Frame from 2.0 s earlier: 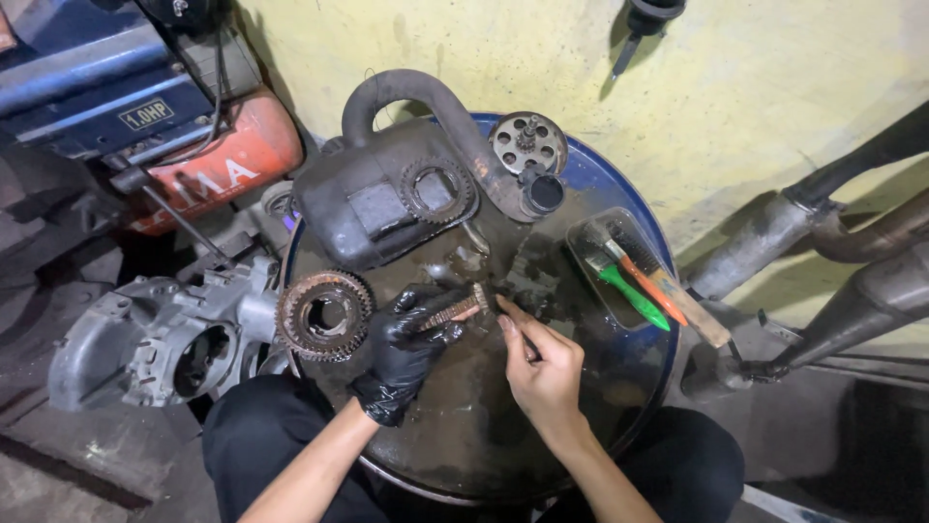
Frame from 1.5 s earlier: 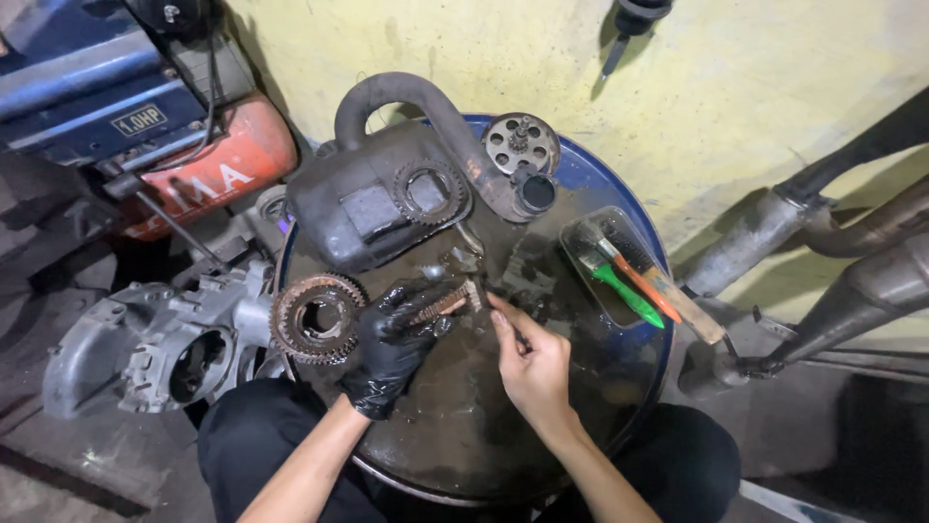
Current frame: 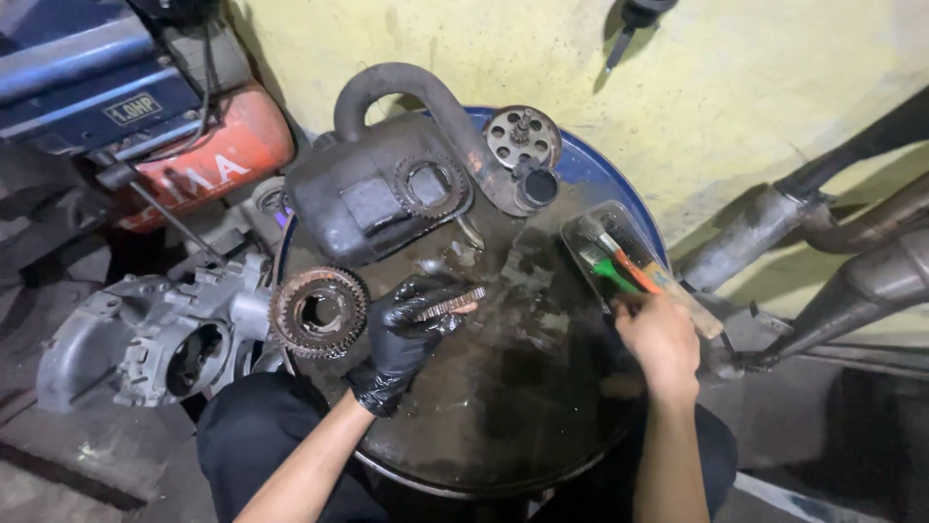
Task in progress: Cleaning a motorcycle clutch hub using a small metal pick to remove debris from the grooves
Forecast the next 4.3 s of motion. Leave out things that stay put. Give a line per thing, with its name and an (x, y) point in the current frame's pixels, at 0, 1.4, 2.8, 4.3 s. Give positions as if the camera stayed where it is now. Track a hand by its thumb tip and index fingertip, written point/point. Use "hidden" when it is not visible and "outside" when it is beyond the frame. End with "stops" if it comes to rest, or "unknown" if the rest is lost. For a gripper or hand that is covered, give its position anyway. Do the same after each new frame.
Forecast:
small black wire brush: (624, 295) (501, 317) (511, 321) (496, 325)
left hand: (479, 312)/(468, 289) (457, 310)/(464, 287) (468, 306)/(473, 289) (459, 306)/(461, 284)
right hand: (618, 303)/(629, 308) (497, 319)/(492, 298) (505, 323)/(503, 300) (492, 320)/(489, 298)

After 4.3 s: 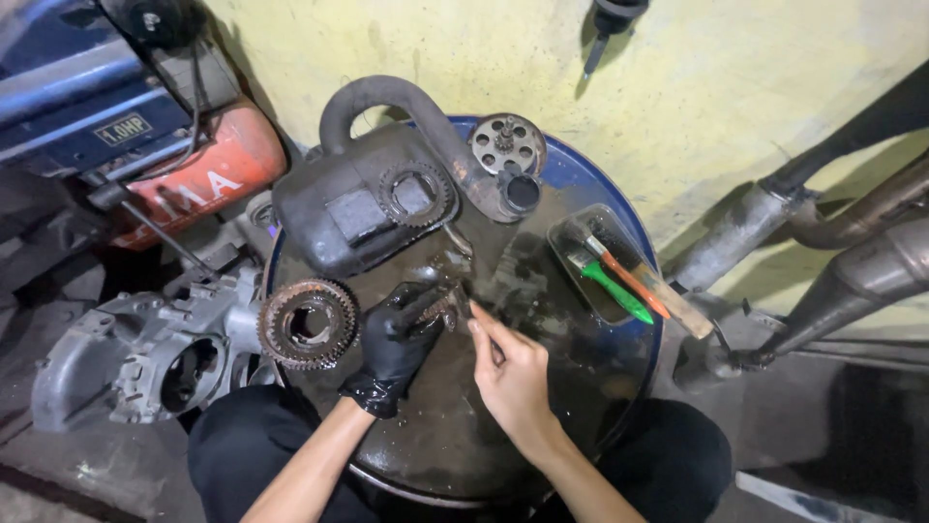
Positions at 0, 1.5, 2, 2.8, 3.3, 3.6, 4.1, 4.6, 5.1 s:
rusty toothed gear: (433, 311) (432, 292) (478, 307) (439, 315) (441, 309) (445, 317) (444, 318) (431, 309) (433, 309)
small black wire brush: (479, 328) (541, 287) (567, 293) (506, 315) (512, 301) (507, 298) (508, 294) (503, 295) (486, 303)
left hand: (442, 310)/(444, 289) (451, 284)/(437, 278) (488, 313)/(489, 294) (465, 343)/(459, 294) (467, 320)/(458, 298) (466, 326)/(462, 308) (463, 320)/(454, 300) (456, 308)/(446, 298) (457, 308)/(450, 301)
right hand: (475, 323)/(471, 302) (536, 292)/(524, 275) (548, 296)/(540, 285) (503, 324)/(495, 313) (505, 309)/(500, 297) (479, 306)/(477, 294) (474, 297)/(472, 289) stops

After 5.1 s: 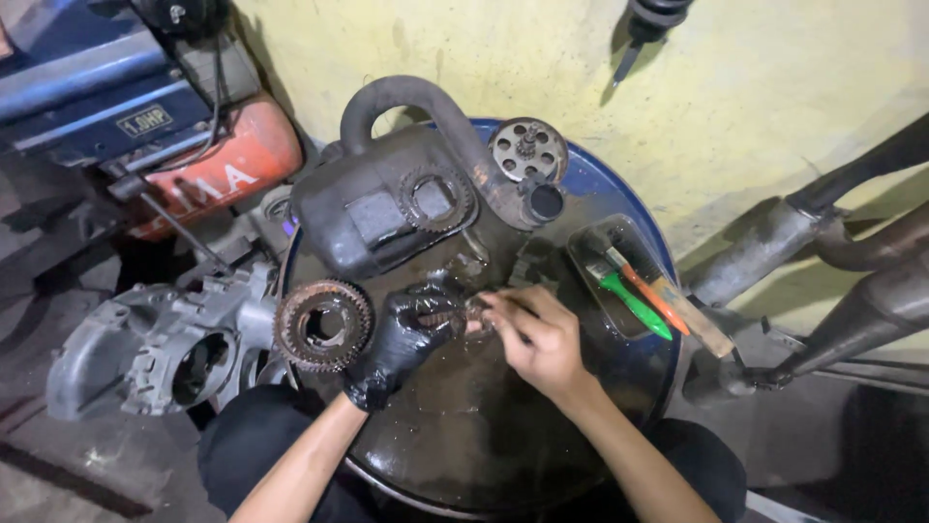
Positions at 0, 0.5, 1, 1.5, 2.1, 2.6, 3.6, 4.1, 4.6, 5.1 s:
rusty toothed gear: (450, 315) (448, 313) (444, 301) (423, 293) (436, 303) (440, 312) (435, 310) (427, 308) stops
small black wire brush: (505, 312) (518, 313) (522, 312) (561, 286) (633, 300) (541, 323) (507, 323) (499, 331) stops
left hand: (475, 316)/(467, 308) (463, 311)/(453, 299) (435, 285)/(426, 280) (387, 269)/(408, 259) (384, 276)/(422, 273) (379, 266)/(441, 267) (378, 272)/(423, 267) (372, 269)/(415, 264) stops
right hand: (492, 307)/(488, 304) (501, 307)/(499, 303) (507, 302)/(504, 293) (557, 289)/(548, 265) (628, 310)/(620, 298) (529, 318)/(520, 301) (506, 322)/(496, 307) (503, 330)/(490, 320) (506, 333)/(493, 324) (501, 338)/(487, 328)

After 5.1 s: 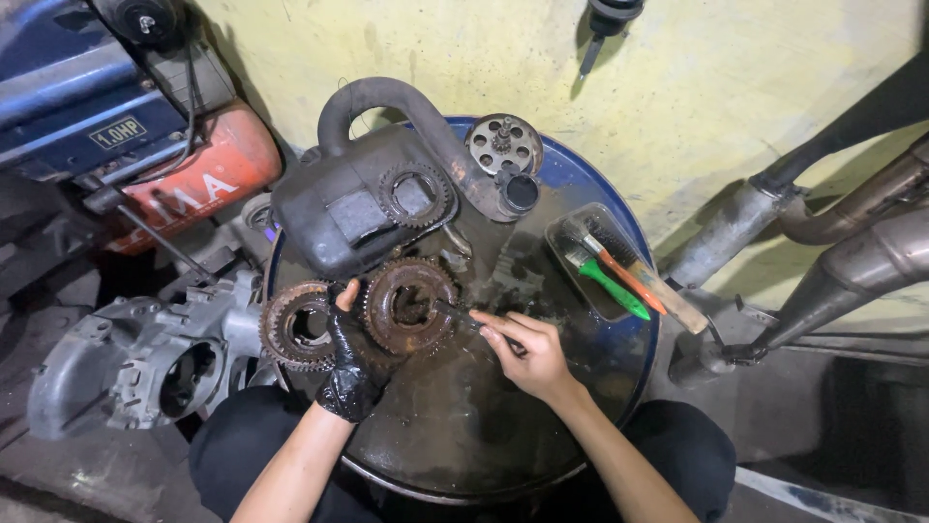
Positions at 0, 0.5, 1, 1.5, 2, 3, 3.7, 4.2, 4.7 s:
rusty toothed gear: (409, 305) (420, 306) (433, 318) (404, 300) (435, 316) (430, 314) (412, 311) (422, 311) (404, 301)
small black wire brush: (480, 327) (442, 354) (458, 322) (470, 325) (436, 338) (438, 325) (426, 361) (476, 300) (435, 366)
left hand: (351, 273)/(396, 265) (369, 275)/(406, 271) (390, 280)/(427, 284) (343, 269)/(388, 262) (383, 285)/(422, 284) (369, 284)/(410, 279) (348, 276)/(393, 268) (365, 278)/(407, 272) (349, 279)/(394, 263)
right hand: (484, 329)/(470, 320) (440, 354)/(425, 348) (459, 326)/(445, 314) (469, 333)/(462, 334) (444, 339)/(430, 331) (442, 330)/(429, 327) (429, 362)/(414, 349) (478, 309)/(467, 295) (441, 371)/(432, 351)

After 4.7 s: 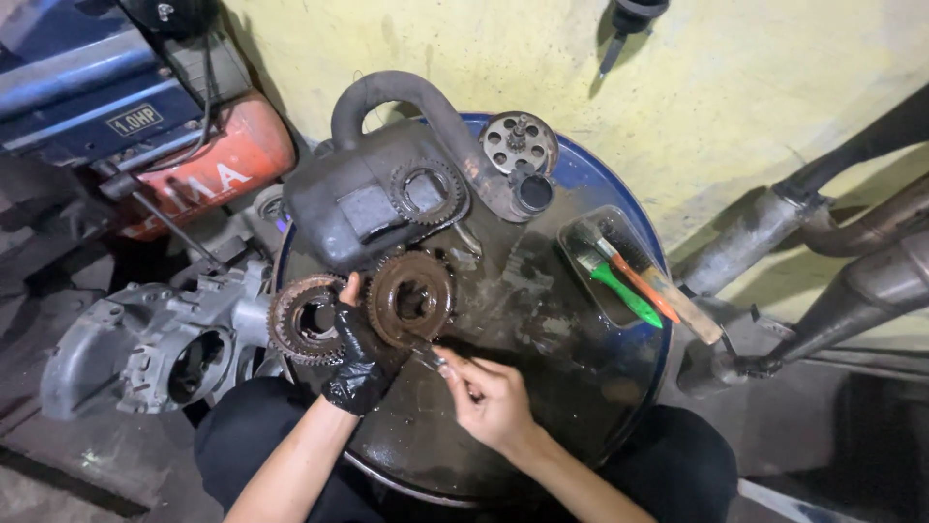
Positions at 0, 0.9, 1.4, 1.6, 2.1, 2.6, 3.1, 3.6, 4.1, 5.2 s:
rusty toothed gear: (411, 299) (421, 308) (423, 309) (432, 313) (437, 325) (418, 305) (430, 313) stops
small black wire brush: (441, 366) (638, 294) (642, 295) (569, 302) (480, 319) (476, 343) (438, 348) (486, 316) (438, 346) (478, 314)
left hand: (356, 276)/(401, 260) (369, 279)/(406, 269) (368, 279)/(408, 270) (380, 279)/(419, 275) (387, 277)/(433, 281) (358, 273)/(400, 263) (383, 283)/(424, 278) (376, 283)/(416, 275) (382, 296)/(399, 280) (369, 273)/(412, 268)
right hand: (447, 371)/(438, 350) (624, 305)/(626, 298) (632, 293)/(630, 280) (565, 310)/(561, 302) (475, 322)/(474, 327) (481, 352)/(471, 347) (443, 357)/(434, 335) (489, 326)/(484, 311) (444, 358)/(435, 334) (481, 327)/(474, 312)

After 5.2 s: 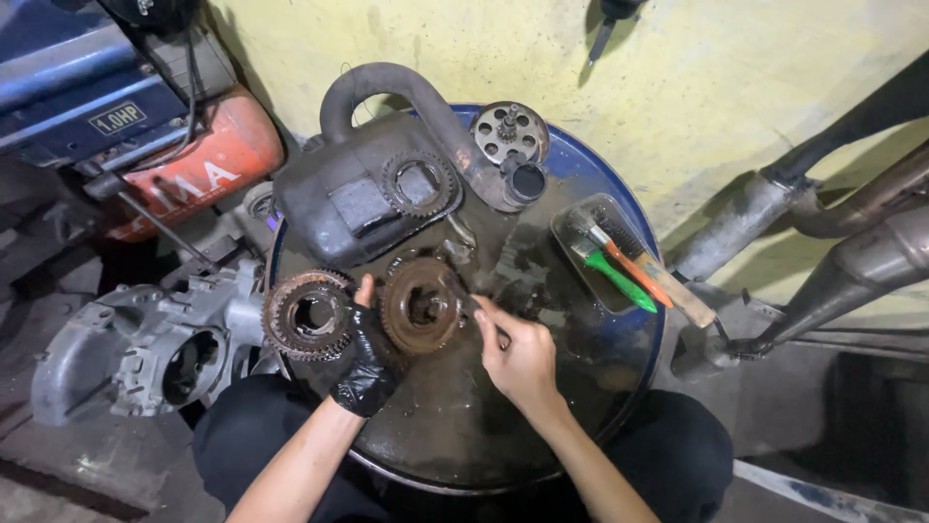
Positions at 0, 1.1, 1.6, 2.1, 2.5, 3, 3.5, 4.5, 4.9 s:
rusty toothed gear: (422, 305) (407, 299) (414, 299) (426, 309) (406, 299) (416, 300) (402, 297) (403, 297) (410, 297)
small black wire brush: (476, 307) (455, 360) (468, 302) (435, 320) (468, 336) (473, 297) (465, 335) (453, 359) (480, 321)
left hand: (366, 266)/(409, 261) (352, 274)/(398, 258) (354, 269)/(396, 257) (369, 276)/(416, 271) (345, 273)/(392, 258) (360, 267)/(402, 258) (350, 270)/(388, 251) (359, 270)/(392, 255) (356, 263)/(399, 255)
right hand: (479, 319)/(472, 304) (458, 366)/(452, 344) (474, 315)/(465, 305) (442, 328)/(431, 314) (470, 346)/(463, 328) (476, 305)/(470, 288) (469, 345)/(464, 325) (458, 369)/(452, 343) (485, 334)/(477, 313)

